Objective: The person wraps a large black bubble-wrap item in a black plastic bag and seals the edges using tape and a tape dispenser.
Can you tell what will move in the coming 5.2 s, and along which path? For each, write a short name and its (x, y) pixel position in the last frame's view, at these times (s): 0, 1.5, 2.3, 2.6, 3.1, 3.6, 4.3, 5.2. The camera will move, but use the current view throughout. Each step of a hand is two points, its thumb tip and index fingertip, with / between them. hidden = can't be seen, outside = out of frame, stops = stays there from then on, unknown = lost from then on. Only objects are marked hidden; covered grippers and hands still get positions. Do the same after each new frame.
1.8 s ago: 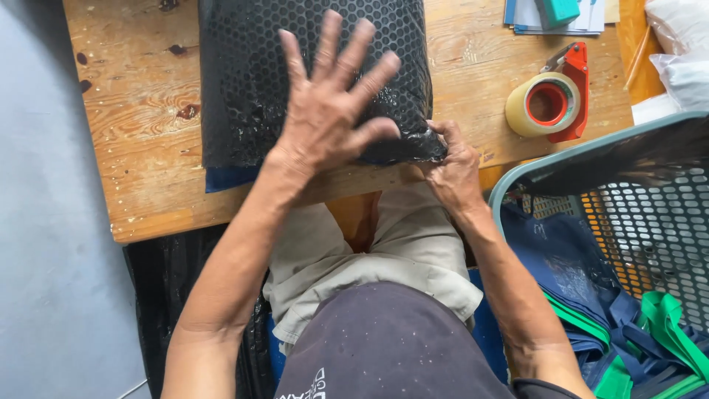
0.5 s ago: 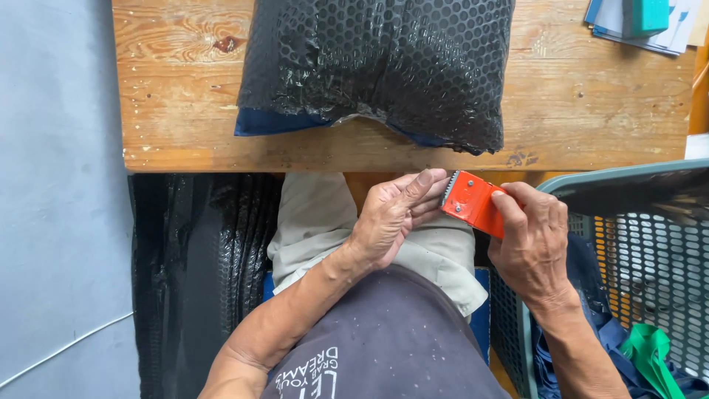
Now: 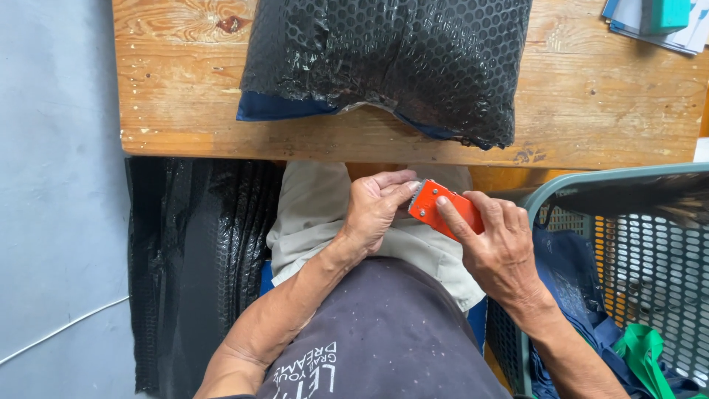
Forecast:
red tape dispenser with tape roll: (452, 213) (421, 212) (406, 180) (380, 208) (634, 115) (636, 109) stops
strip of clear tape: hidden hidden hidden hidden (446, 186) (452, 185) (457, 245) (635, 232)
left hand: (419, 184)/(414, 173) (401, 203)/(415, 169) (439, 194)/(462, 163) (496, 224)/(504, 174) (393, 162)/(398, 136) (390, 154)/(412, 153) (440, 183)/(442, 188) (453, 112)/(519, 75)
right hand: (472, 219)/(441, 200) (430, 229)/(407, 211) (415, 199)/(427, 191) (406, 227)/(385, 199) (635, 131)/(638, 88) (449, 214)/(486, 180) (476, 249)/(474, 256) (639, 244)/(581, 167)

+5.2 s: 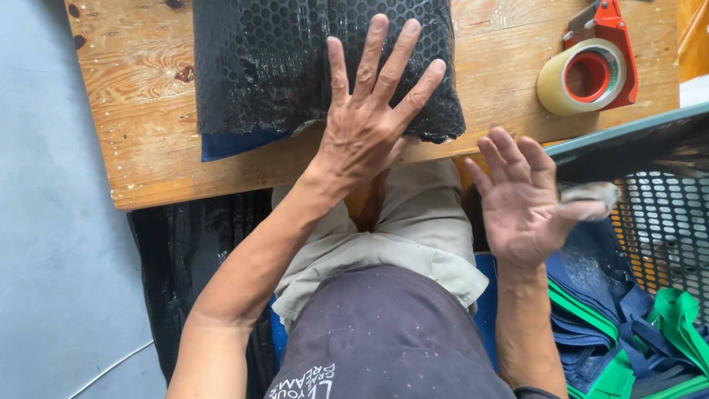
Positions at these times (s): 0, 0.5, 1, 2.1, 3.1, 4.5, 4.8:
black bubble-wrap package: (327, 55) (330, 50) (335, 44) (336, 47) (334, 48) (340, 42) (339, 43)
strip of clear tape: (589, 198) (530, 155) (528, 166) (523, 177) (508, 167) hidden hidden
left hand: (396, 111)/(442, 64) (425, 92)/(431, 77) (440, 100)/(455, 94) (458, 112)/(437, 119) (428, 124)/(439, 119) (430, 113)/(446, 107) (430, 113)/(445, 107)
right hand: (594, 210)/(527, 141) (534, 160)/(483, 98) (538, 183)/(493, 114) (527, 196)/(490, 124) (486, 155)/(513, 151) (448, 142)/(454, 118) (443, 133)/(453, 103)

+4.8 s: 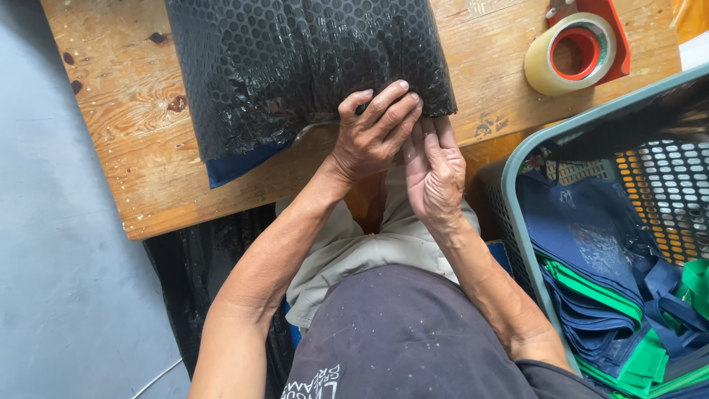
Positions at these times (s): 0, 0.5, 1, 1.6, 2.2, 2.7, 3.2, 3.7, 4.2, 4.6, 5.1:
black bubble-wrap package: (312, 58) (313, 55) (313, 57) (311, 60) (309, 63) (308, 59) (302, 57) (302, 59) (299, 55) stops
strip of clear tape: hidden (432, 135) (424, 140) (429, 140) (420, 135) (417, 128) (410, 105) (410, 100) hidden hidden hidden
left hand: (409, 116)/(424, 108) (409, 115)/(424, 109) (413, 117)/(427, 111) (403, 124)/(424, 114) (414, 121)/(422, 118) (412, 123)/(415, 120) (410, 113)/(391, 118) (404, 108)/(391, 110) (404, 139)/(360, 132) (404, 89)/(377, 91) (401, 83)/(391, 96)
right hand: (428, 133)/(435, 101) (419, 138)/(434, 96) (413, 144)/(424, 108) (425, 140)/(442, 130) (425, 133)/(429, 114) (420, 120)/(428, 118) (410, 105)/(426, 109) (407, 99)/(453, 53) (389, 100)/(411, 70) (403, 83)/(414, 98) (410, 84)/(415, 98)

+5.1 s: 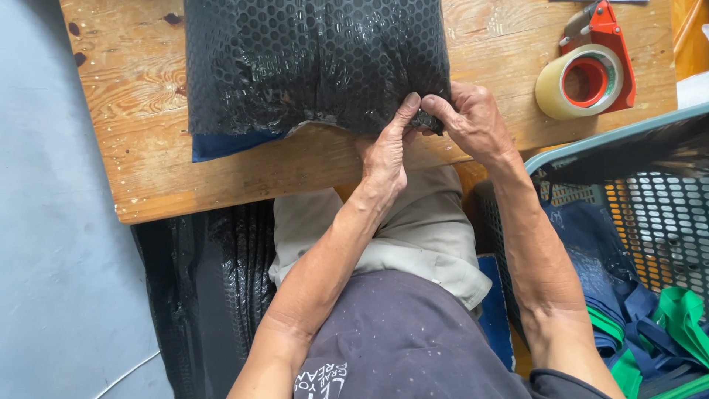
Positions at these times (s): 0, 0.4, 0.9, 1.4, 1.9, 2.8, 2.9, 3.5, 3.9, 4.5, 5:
left hand: (422, 93)/(407, 103) (424, 92)/(400, 108) (406, 88)/(410, 115) (403, 94)/(403, 98) (397, 107)/(412, 117) (418, 94)/(406, 103) (417, 90)/(412, 97) (424, 88)/(417, 102) (417, 91)/(410, 100) (404, 96)/(395, 106) (419, 103)/(406, 106)
right hand: (427, 94)/(430, 109) (411, 110)/(419, 108) (408, 106)/(422, 106) (412, 121)/(434, 85) (414, 87)/(435, 104) (414, 90)/(431, 102) (415, 86)/(433, 100) (436, 99)/(446, 96) (417, 77)/(431, 86) (400, 88)/(419, 75) (416, 96)/(428, 89)

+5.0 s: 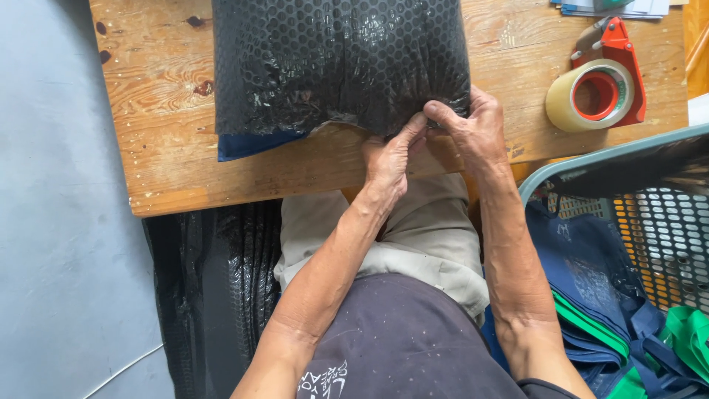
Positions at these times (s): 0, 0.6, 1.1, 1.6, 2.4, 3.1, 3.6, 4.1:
black bubble-wrap package: (341, 55) (387, 69) (380, 57) (379, 54) (373, 52) (381, 50) (384, 48) (386, 43)
left hand: (430, 110)/(416, 113) (301, 187)/(256, 163) (293, 158)/(274, 132) (275, 167)/(281, 159) (278, 140)/(277, 134) (289, 150)/(298, 157) (290, 163)/(292, 154) (294, 157)/(289, 147)
right hand: (427, 103)/(439, 97) (401, 128)/(435, 66) (303, 186)/(299, 110) (323, 137)/(313, 117) (313, 137)/(292, 134) (304, 145)/(312, 109) (342, 118)/(326, 118) (342, 112)/(330, 113)

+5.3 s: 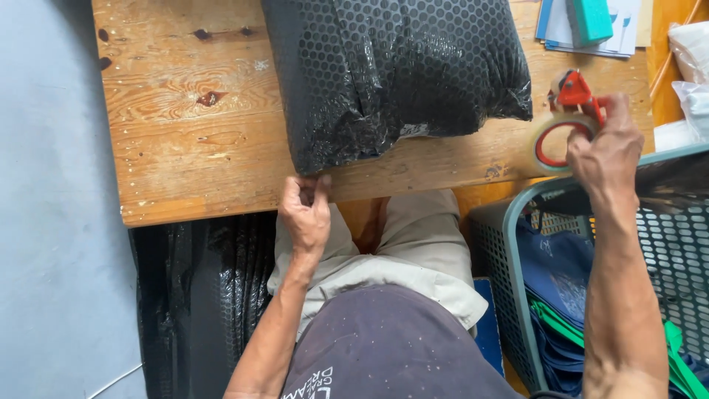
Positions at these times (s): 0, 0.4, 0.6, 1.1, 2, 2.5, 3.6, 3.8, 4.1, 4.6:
black bubble-wrap package: (395, 64) (397, 88) stops
red tape dispenser with tape roll: (567, 127) (460, 216) (428, 230) (400, 243) (408, 243) (375, 232) (586, 102) (579, 122) stops
strip of clear tape: hidden hidden hidden hidden (354, 232) hidden (323, 109) (332, 116) (339, 121) (328, 163)
left hand: (327, 179)/(318, 189) (367, 200)/(398, 199) (387, 219)/(388, 209) (365, 226)/(356, 210) (338, 226)/(324, 198) (382, 242)/(398, 212) (269, 117)/(269, 80) (253, 124)/(286, 86) (243, 127)/(297, 95) (257, 138)/(272, 72)
right hand: (585, 131)/(593, 107) (483, 226)/(474, 201) (459, 236)/(439, 214) (425, 242)/(396, 231) (432, 244)/(402, 231) (390, 242)/(381, 222) (581, 107)/(620, 98) (506, 105)/(570, 72) (356, 145)/(358, 134) (358, 167)/(353, 166)

